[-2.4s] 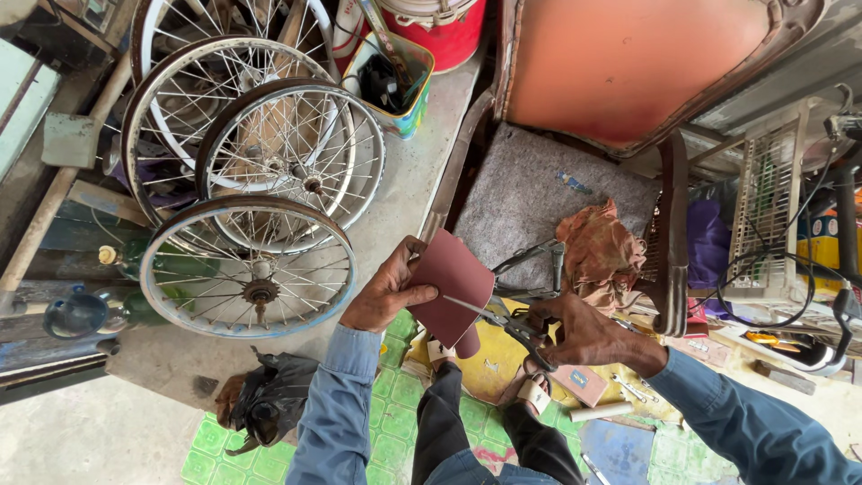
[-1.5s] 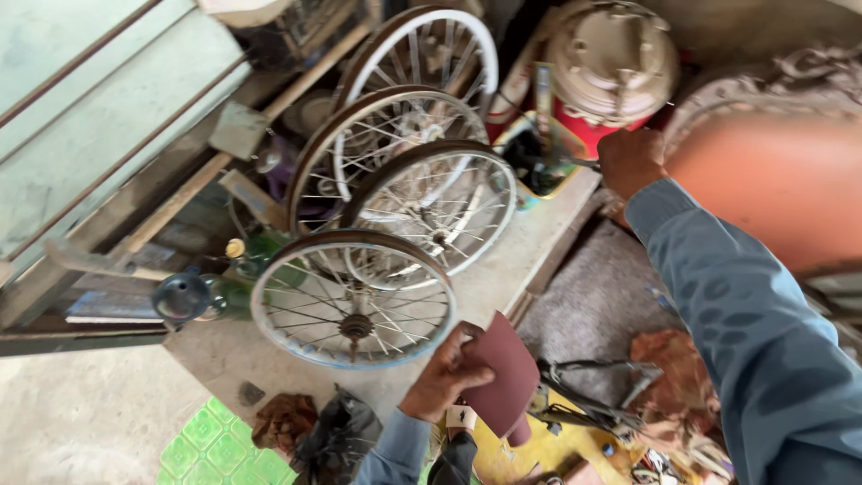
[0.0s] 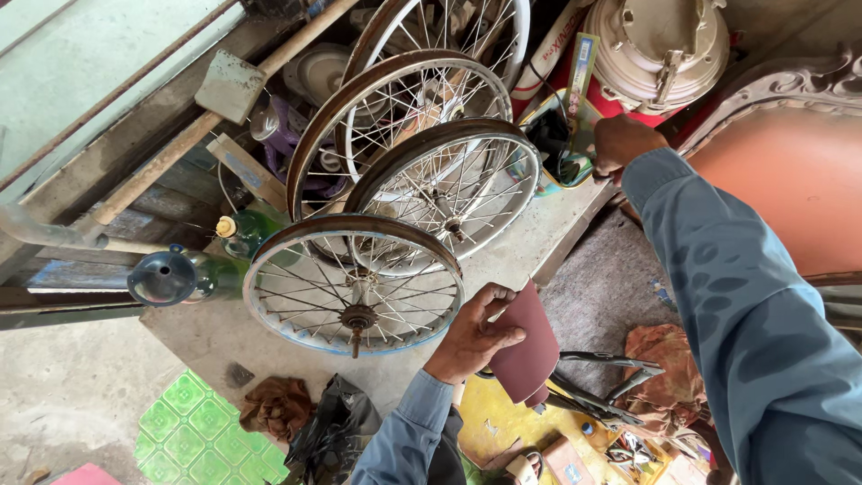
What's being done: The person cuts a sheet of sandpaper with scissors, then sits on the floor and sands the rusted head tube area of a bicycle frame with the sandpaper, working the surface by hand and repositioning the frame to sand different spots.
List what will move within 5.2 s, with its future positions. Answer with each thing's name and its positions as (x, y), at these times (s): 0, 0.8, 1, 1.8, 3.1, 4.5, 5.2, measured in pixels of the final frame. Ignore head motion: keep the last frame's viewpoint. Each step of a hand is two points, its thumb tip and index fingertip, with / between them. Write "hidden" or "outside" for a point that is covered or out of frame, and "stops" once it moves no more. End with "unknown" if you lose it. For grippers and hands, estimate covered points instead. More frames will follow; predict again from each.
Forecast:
rolled maroon sandpaper sheet: (525, 345) (591, 360) (652, 398) outside outside outside hidden
left hand: (524, 335)/(515, 303) (576, 320)/(573, 292) (638, 404)/(634, 359) outside outside outside outside
right hand: (601, 173)/(604, 160) (619, 355)/(621, 335) (669, 395)/(677, 383) outside outside outside outside

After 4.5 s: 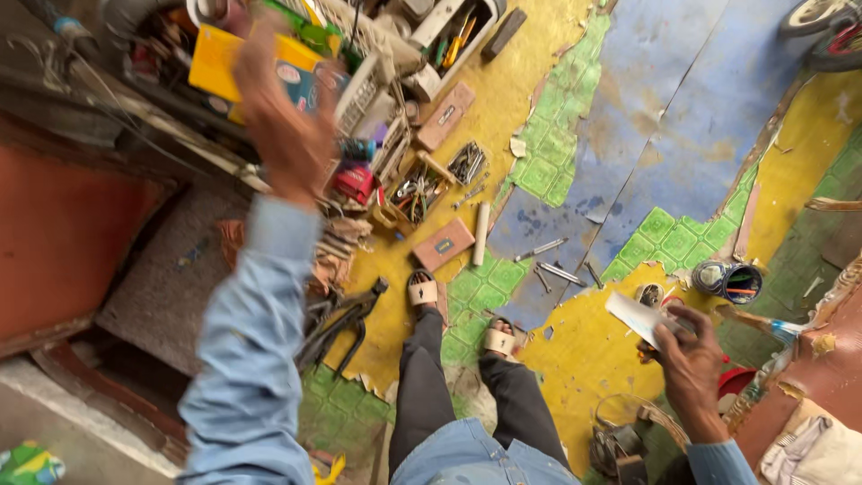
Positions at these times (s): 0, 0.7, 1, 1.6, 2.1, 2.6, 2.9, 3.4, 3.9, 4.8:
small sandpaper piece: (637, 318) (524, 380) (497, 393) (539, 405) (539, 421) (619, 454) (592, 433) (567, 425) (496, 371) (480, 366)
black bicycle frame with fork: (334, 321) (334, 321) (334, 321) (297, 337) (346, 347) (383, 341) (413, 352) (441, 349) (430, 365) (439, 371)
left hand: (329, 72)/(280, 37) (521, 364)/(515, 364) (417, 366)/(392, 364) (268, 370)/(260, 370) (369, 390)/(364, 396) (380, 371)/(380, 372) (372, 362)/(385, 381) (380, 393)/(387, 395) (348, 414)/(363, 413) (475, 417)/(453, 372)
right hand: (661, 328)/(671, 311) (551, 405)/(539, 387) (503, 401)/(497, 389) (545, 418)/(547, 406) (543, 431)/(546, 424) (616, 457)/(623, 448) (594, 438)/(597, 430) (568, 431)/(570, 423) (491, 385)/(497, 364) (470, 384)/(478, 361)

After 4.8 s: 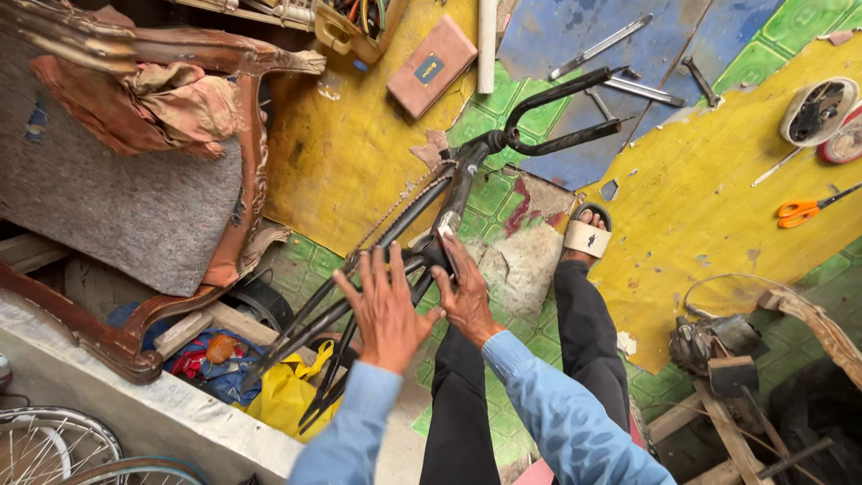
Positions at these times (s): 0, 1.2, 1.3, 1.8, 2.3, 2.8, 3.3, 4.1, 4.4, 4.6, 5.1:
small sandpaper piece: (446, 233) (392, 210) (397, 205) (395, 217) (412, 200) (411, 212) (405, 222) (424, 203) (414, 218) (419, 225) (385, 244)
black bicycle frame with fork: (431, 245) (376, 234) (375, 235) (374, 244) (387, 252) (402, 255) (403, 255) (413, 243) (399, 255) (401, 255) (389, 252)
left hand: (440, 308)/(391, 244) (381, 265)/(338, 231) (379, 268)/(337, 234) (375, 275)/(336, 239) (378, 285)/(360, 249) (395, 294)/(380, 258) (398, 291)/(378, 253) (417, 280)/(385, 243) (403, 285)/(367, 248) (404, 286)/(367, 247) (396, 276)/(362, 244)
right hand: (429, 262)/(441, 225) (406, 228)/(393, 205) (406, 230)/(390, 211) (412, 233)/(394, 215) (429, 227)/(405, 212) (419, 240)/(405, 225) (417, 230)/(400, 212) (441, 232)/(426, 214) (429, 239)/(416, 222) (429, 255)/(415, 237) (412, 265)/(391, 251)

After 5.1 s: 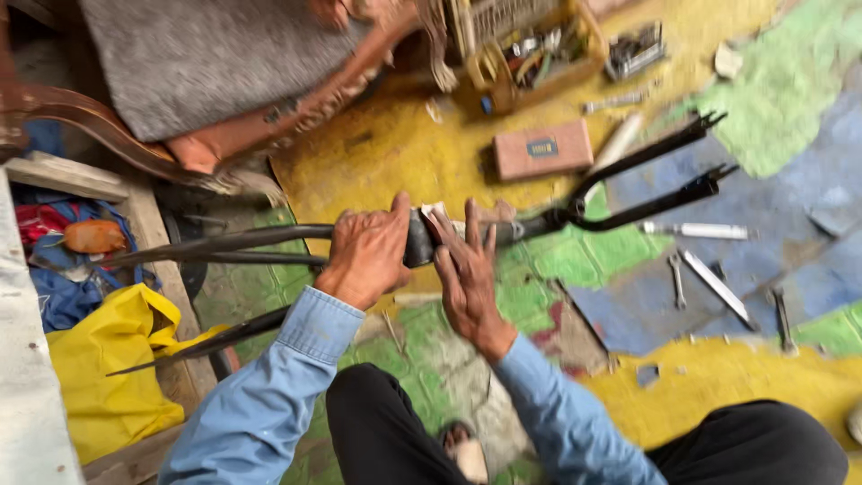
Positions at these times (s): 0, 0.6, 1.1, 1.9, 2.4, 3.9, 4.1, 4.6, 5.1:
small sandpaper piece: (432, 213) (483, 237) (449, 236) (450, 239) (477, 233) (445, 263) (439, 260) (431, 238) (436, 265)
black bicycle frame with fork: (419, 237) (413, 248) (407, 254) (421, 259) (431, 259) (413, 268) stops
left hand: (399, 276)/(392, 208) (381, 283)/(377, 215) (377, 286)/(376, 221) (391, 283)/(399, 233) (403, 277)/(417, 230) (384, 293)/(395, 231) (379, 284)/(390, 233) (380, 287)/(386, 237) (377, 289)/(386, 227)
right hand: (444, 261)/(432, 227) (470, 268)/(461, 237) (462, 259)/(454, 231) (468, 261)/(449, 234) (475, 260)/(461, 234) (450, 298)/(438, 271) (434, 294)/(427, 262) stops

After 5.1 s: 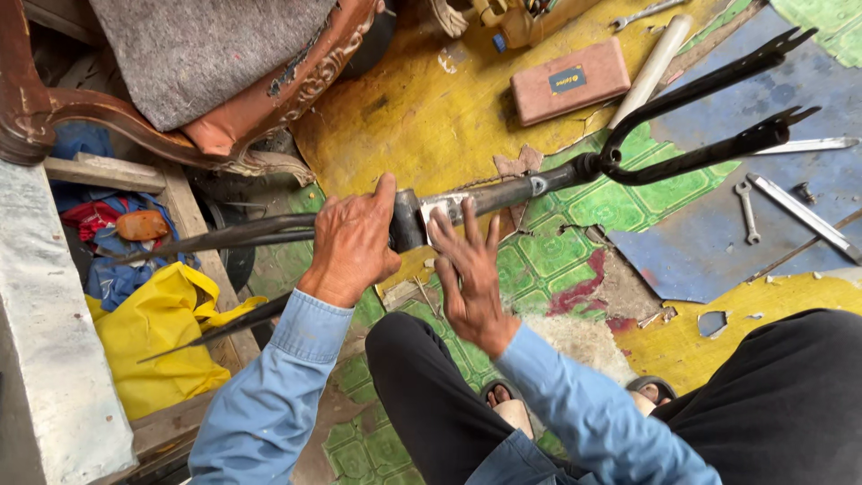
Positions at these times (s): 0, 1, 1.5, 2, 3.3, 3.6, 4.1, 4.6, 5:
small sandpaper piece: (435, 213) (458, 179) (461, 176) (488, 168) (459, 178) (473, 175) (457, 190) (485, 182) (487, 184)
black bicycle frame with fork: (409, 221) (417, 188) (419, 183) (420, 180) (438, 213) (444, 210) (441, 212) (448, 209) (449, 206)
left hand: (382, 246)/(382, 180) (400, 219)/(378, 162) (401, 215)/(377, 158) (402, 208)/(377, 152) (408, 239)/(408, 179) (416, 239)/(414, 170) (418, 250)/(412, 179) (420, 247)/(417, 181) (420, 248)/(415, 170)
right hand: (433, 243)/(423, 207) (471, 202)/(463, 167) (467, 198)/(463, 161) (469, 191)/(471, 153) (476, 196)/(449, 181) (482, 201)/(464, 183) (464, 212)/(452, 190) (496, 205)/(477, 191) (498, 203)/(488, 171)

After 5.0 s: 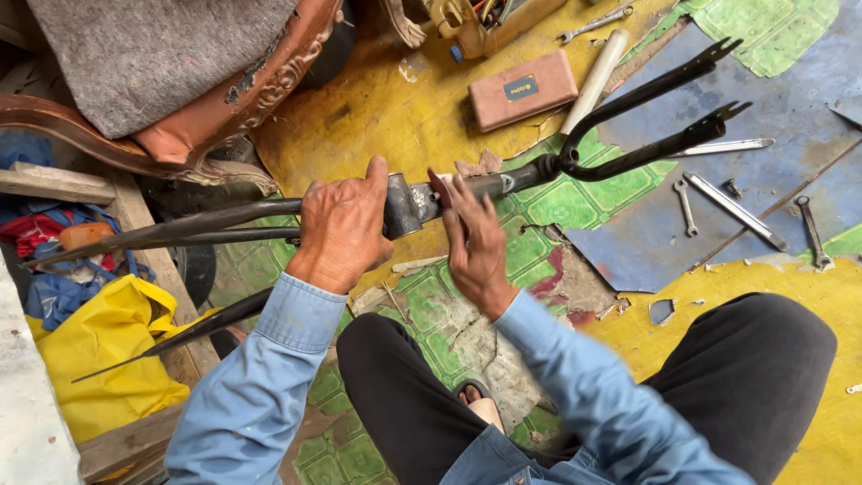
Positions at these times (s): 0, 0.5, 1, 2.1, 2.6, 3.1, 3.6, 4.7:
small sandpaper piece: (439, 182) (440, 201) (433, 178) (439, 200) (442, 187) (436, 179) (489, 171) (488, 165)
black bicycle frame with fork: (404, 205) (406, 201) (396, 203) (398, 226) (401, 232) (388, 216) (378, 210) (380, 185)
left hand: (377, 247)/(369, 170) (378, 240)/(367, 173) (365, 237)/(360, 163) (370, 250)/(375, 196) (373, 256)/(379, 192) (360, 252)/(356, 182) (348, 244)/(337, 178) (356, 211)/(337, 160)
right hand: (450, 201)/(440, 170) (442, 226)/(434, 201) (454, 192)/(437, 177) (450, 210)/(430, 207) (451, 216)/(436, 190) (449, 203)/(447, 170) (471, 186)/(469, 159) (463, 180)/(473, 146)

